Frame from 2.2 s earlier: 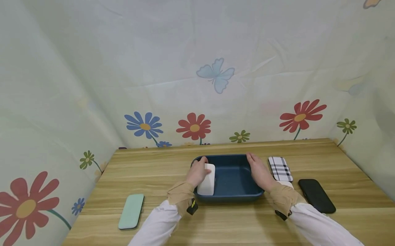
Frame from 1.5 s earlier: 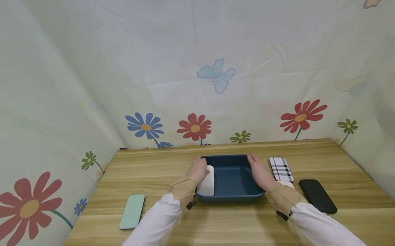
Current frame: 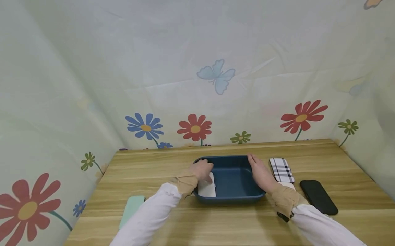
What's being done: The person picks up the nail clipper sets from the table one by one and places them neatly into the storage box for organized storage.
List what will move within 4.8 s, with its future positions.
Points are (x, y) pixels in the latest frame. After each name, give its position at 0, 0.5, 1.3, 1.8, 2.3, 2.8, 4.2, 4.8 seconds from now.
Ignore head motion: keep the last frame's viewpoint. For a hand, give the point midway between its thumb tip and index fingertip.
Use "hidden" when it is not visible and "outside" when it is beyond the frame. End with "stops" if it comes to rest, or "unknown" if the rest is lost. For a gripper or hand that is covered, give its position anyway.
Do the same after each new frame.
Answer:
left hand: (214, 175) (216, 184) (216, 171) (183, 164) (158, 179) (149, 187) (137, 204) (137, 203)

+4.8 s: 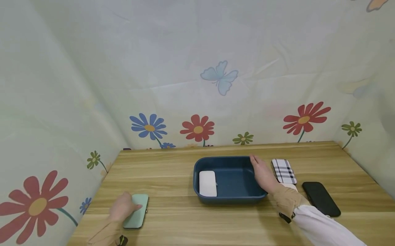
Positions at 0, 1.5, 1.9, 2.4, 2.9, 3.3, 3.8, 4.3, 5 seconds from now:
mint green nail clipper case: (136, 211) (141, 207) (150, 200) (156, 196) (161, 188) (166, 185) (172, 182) (176, 180) (193, 175)
left hand: (140, 202) (144, 196) (152, 191) (158, 186) (162, 179) (166, 176) (172, 172) (177, 171) (193, 167)

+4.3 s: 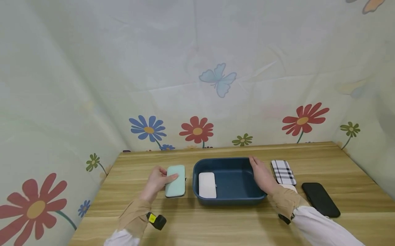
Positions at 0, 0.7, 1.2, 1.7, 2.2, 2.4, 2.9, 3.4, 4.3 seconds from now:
mint green nail clipper case: (175, 181) (192, 176) (204, 178) (209, 177) (215, 176) (218, 176) (221, 176) (225, 177) (230, 180)
left hand: (176, 172) (192, 168) (203, 170) (208, 169) (214, 169) (217, 168) (220, 168) (224, 169) (225, 170)

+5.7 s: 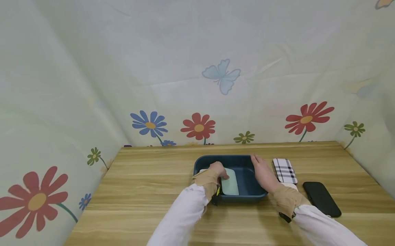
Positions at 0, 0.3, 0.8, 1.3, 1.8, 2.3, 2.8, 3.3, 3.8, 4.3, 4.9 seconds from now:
left hand: (228, 172) (228, 173) (230, 176) (230, 175) (228, 166) (218, 158) (209, 157) (208, 156) (207, 159) (204, 161) (205, 161)

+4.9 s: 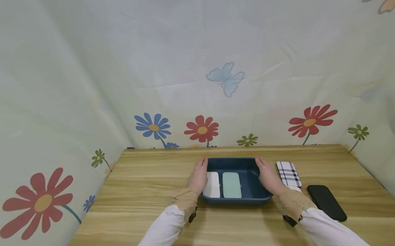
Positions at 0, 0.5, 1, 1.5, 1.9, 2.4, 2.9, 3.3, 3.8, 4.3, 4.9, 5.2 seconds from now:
right hand: (261, 162) (259, 161) (271, 156) (281, 157) (288, 165) (290, 170) (289, 173) (287, 173) (287, 173) (286, 172) (287, 168) (287, 167)

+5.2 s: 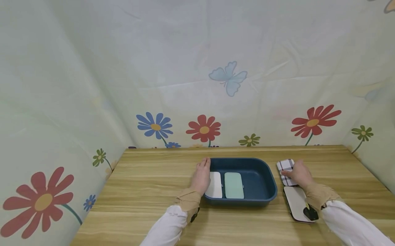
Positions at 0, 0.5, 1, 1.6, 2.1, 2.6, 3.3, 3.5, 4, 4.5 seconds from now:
plaid nail clipper case: (288, 173) (288, 173) (287, 171) (287, 169) (284, 165) (281, 162) (272, 162) (268, 163) (263, 169) (260, 173)
right hand: (290, 168) (291, 168) (291, 167) (290, 166) (287, 162) (281, 160) (272, 160) (269, 160) (265, 164) (264, 167)

